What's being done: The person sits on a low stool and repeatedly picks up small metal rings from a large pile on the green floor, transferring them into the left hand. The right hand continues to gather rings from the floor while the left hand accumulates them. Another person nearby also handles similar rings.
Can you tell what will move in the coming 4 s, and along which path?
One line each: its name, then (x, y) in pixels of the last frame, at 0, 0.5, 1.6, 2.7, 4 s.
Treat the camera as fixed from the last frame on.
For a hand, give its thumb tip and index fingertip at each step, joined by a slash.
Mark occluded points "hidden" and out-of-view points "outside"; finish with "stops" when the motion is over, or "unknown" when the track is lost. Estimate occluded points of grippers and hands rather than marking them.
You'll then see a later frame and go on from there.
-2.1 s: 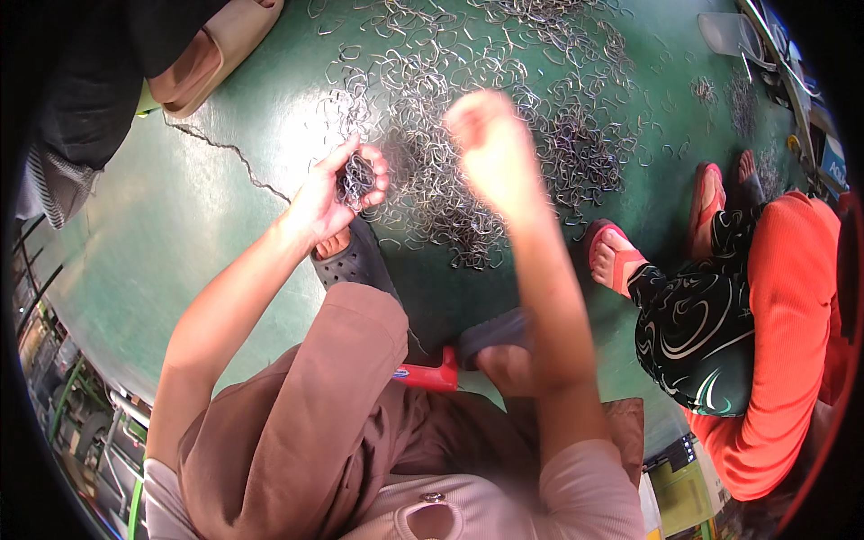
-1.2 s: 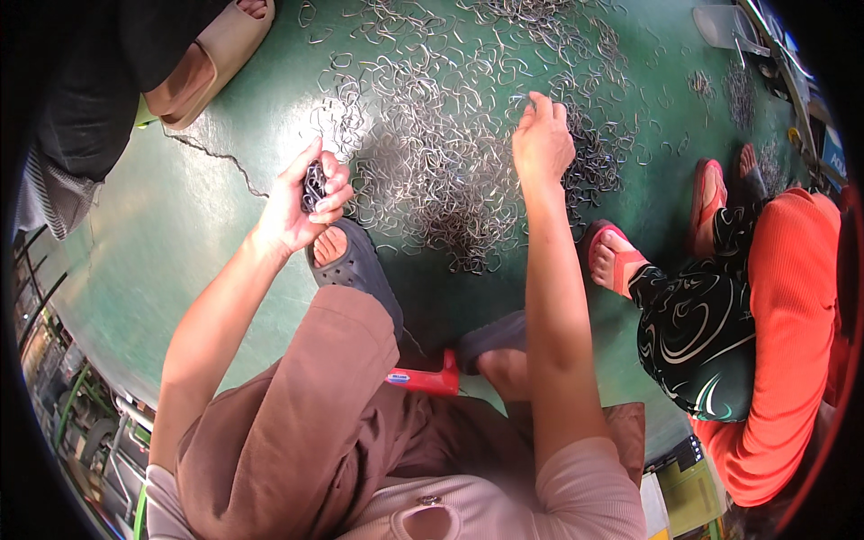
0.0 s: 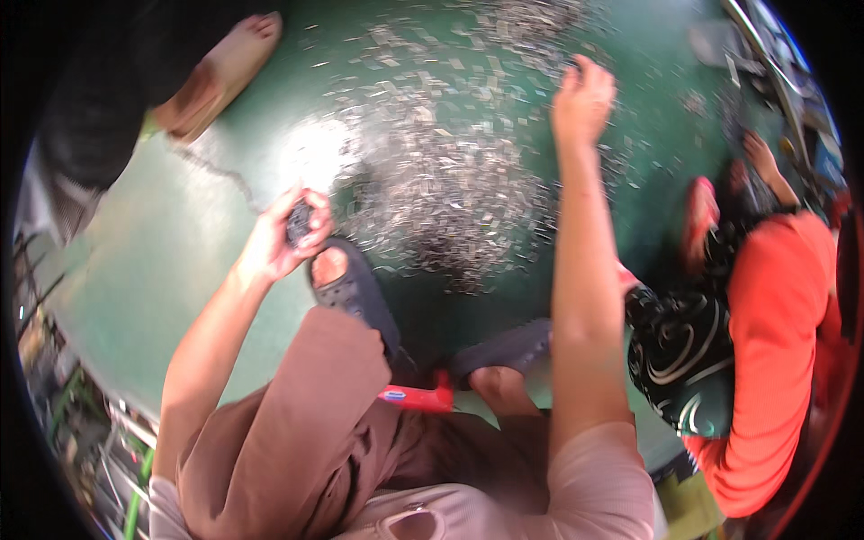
bunch of metal rings: (298, 223) (282, 259) (270, 224) (264, 225) (273, 220)
left hand: (293, 179)/(310, 206) (287, 217)/(285, 253) (261, 189)/(271, 214) (264, 176)/(264, 215) (275, 171)/(274, 210)
right hand: (557, 69)/(567, 58) (315, 152)/(316, 147) (369, 131)/(374, 124) (546, 127)/(552, 112) (538, 145)/(545, 141)

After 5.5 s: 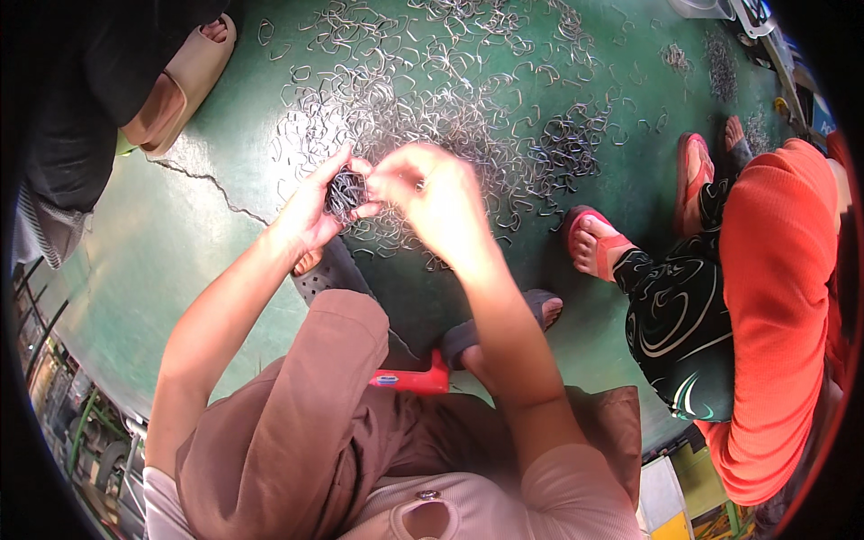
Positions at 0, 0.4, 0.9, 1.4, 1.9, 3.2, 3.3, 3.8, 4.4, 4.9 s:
bunch of metal rings: (346, 193) (331, 194) (329, 199) (322, 200) (277, 205) (293, 198) (316, 189) (312, 195) (293, 201) (281, 211)
left hand: (344, 143)/(354, 171) (333, 141)/(335, 179) (330, 146)/(339, 181) (325, 150)/(327, 189) (278, 159)/(282, 198) (295, 146)/(300, 185) (315, 139)/(324, 174) (309, 145)/(319, 178) (289, 151)/(297, 184) (277, 160)/(284, 195)
right hand: (390, 172)/(400, 165) (486, 108)/(494, 102) (465, 134)/(477, 125) (424, 123)/(432, 113) outside (533, 61)/(532, 60) (450, 100)/(449, 96) (543, 44)/(564, 25) (492, 87)/(519, 58) (426, 46)/(448, 5)

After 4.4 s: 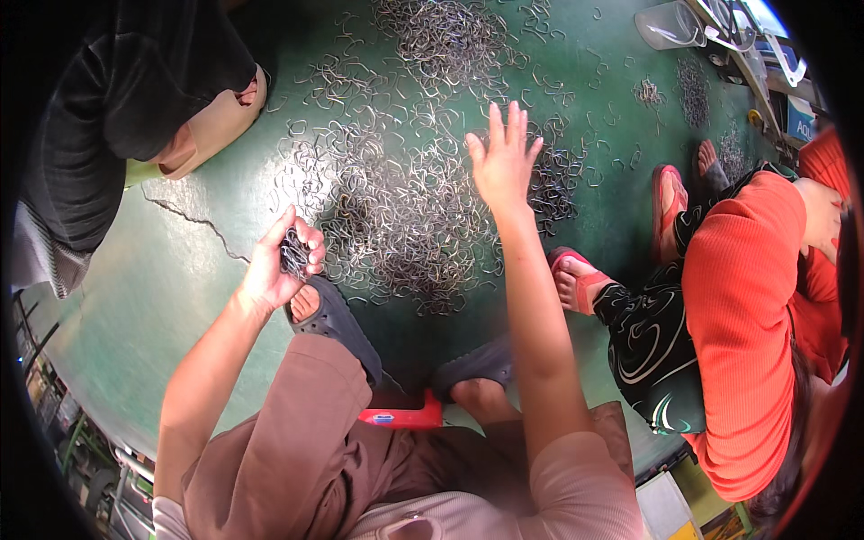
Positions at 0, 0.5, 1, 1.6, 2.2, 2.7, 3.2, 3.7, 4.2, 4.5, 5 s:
bunch of metal rings: (293, 254) (281, 262) (275, 267) (275, 268) (273, 263) (277, 263) (271, 263) (267, 264) (265, 264) (269, 261) (270, 259)
tangled clump of metal rings: (445, 34) (445, 34) (484, 38) (533, 38) (550, 42) stops
left hand: (288, 206)/(296, 238) (276, 214)/(284, 248) (267, 220)/(278, 250) (267, 220)/(277, 251) (267, 215)/(275, 249) (270, 213)/(278, 247) (261, 218)/(271, 248) (257, 218)/(267, 250) (254, 221)/(265, 250) (260, 217)/(270, 249) (261, 212)/(270, 247)
right hand: (473, 139)/(497, 110) (412, 103)/(433, 63) (476, 50)/(496, 22) (540, 40)/(557, 19) (443, 113)/(463, 85) (395, 185)/(404, 149) (429, 91)/(440, 59) (374, 99)/(394, 62) (385, 170)/(403, 125) (389, 203)/(395, 168) (500, 95)/(493, 82)

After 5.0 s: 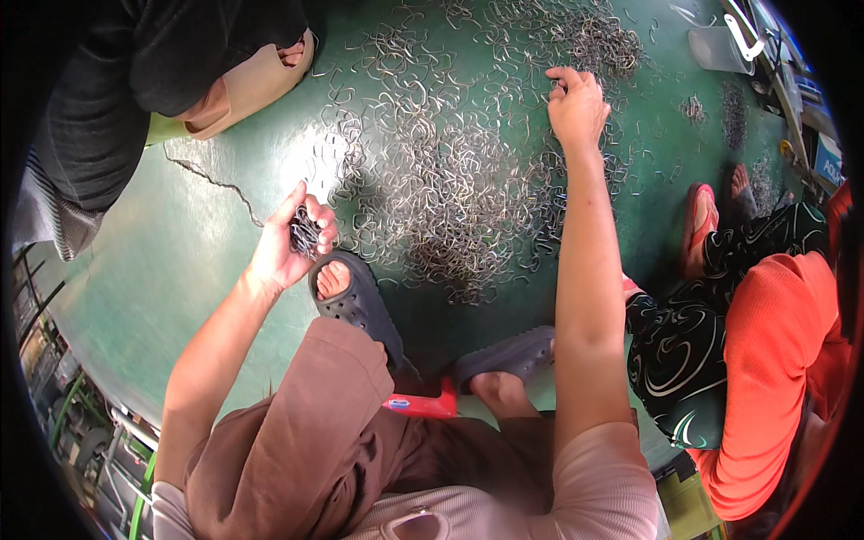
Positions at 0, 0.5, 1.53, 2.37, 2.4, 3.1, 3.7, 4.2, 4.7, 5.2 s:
bunch of metal rings: (304, 231) (323, 230) (320, 233) (276, 247) (274, 247) (277, 253) (275, 254) (280, 248) (285, 243) (330, 221)
left hand: (299, 180)/(305, 217) (322, 179)/(329, 214) (323, 186)/(331, 221) (273, 202)/(280, 240) (273, 205)/(279, 243) stops
right hand: (555, 90)/(550, 76) (533, 95)/(537, 96) (460, 129)/(437, 97) (443, 28)/outside (442, 16)/outside (404, 123)/(411, 81) (395, 125)/(388, 99) (481, 36)/(469, 12) (444, 76)/(455, 75) (428, 142)/(437, 137)

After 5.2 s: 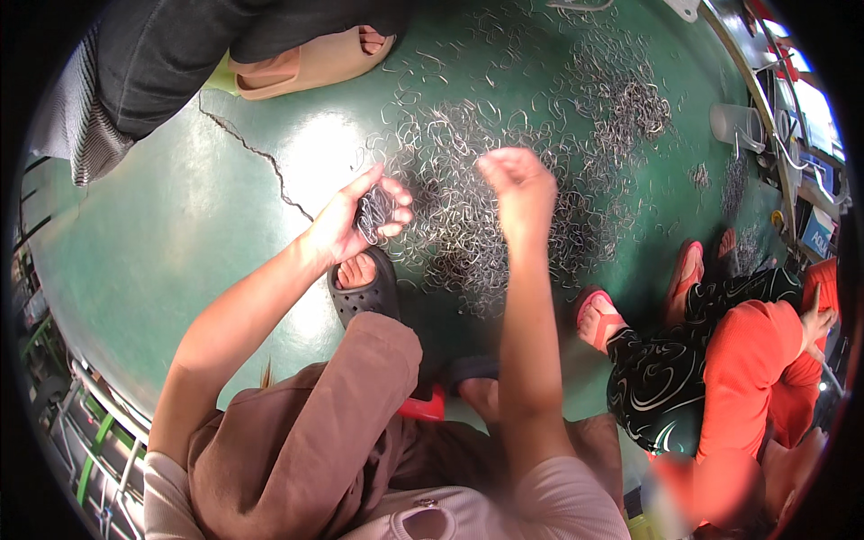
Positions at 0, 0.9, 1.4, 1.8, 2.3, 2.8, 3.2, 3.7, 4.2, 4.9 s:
bunch of metal rings: (374, 213) (335, 215) (326, 218) (328, 220) (331, 223) (342, 220) (374, 220) (395, 214) (376, 215) (373, 222)
left hand: (375, 165)/(389, 190) (343, 171)/(344, 207) (333, 173)/(334, 209) unknown
right hand: (482, 162)/(489, 159) (552, 64)/(577, 51) (479, 149)/(502, 113) (442, 136)/(463, 101) (485, 158)/(499, 137) (530, 122)/(535, 124) (529, 119)/(534, 119) (485, 177)/(492, 169) (590, 141)/(603, 135) (498, 137)/(503, 135)

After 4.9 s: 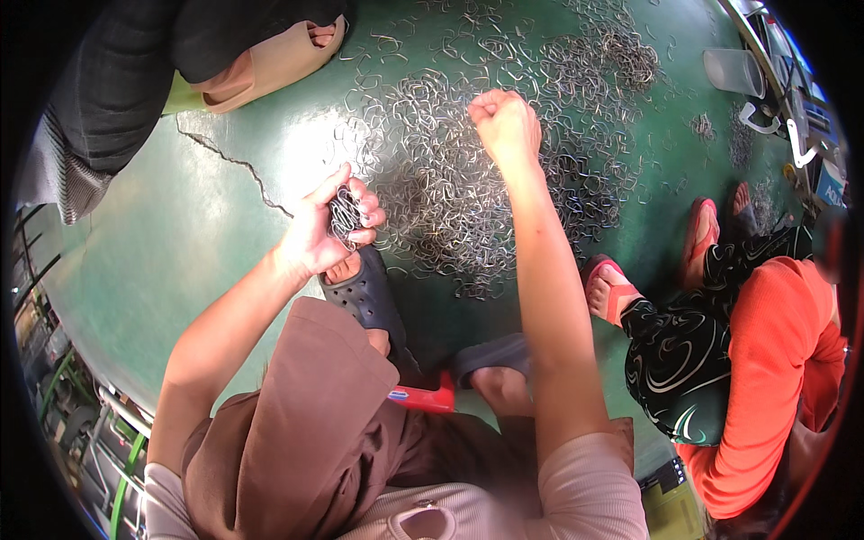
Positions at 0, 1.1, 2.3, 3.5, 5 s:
bunch of metal rings: (344, 213) (372, 204) (416, 200) (407, 200) (374, 200)
left hand: (344, 163)/(349, 192) (373, 154)/(384, 180) (418, 151)/(431, 175) (415, 146)/(417, 181) (380, 149)/(384, 182)
right hand: (474, 109)/(480, 106) (472, 150)/(475, 143) (495, 173)/(503, 164) (539, 113)/(545, 121) (517, 137)/(545, 108)

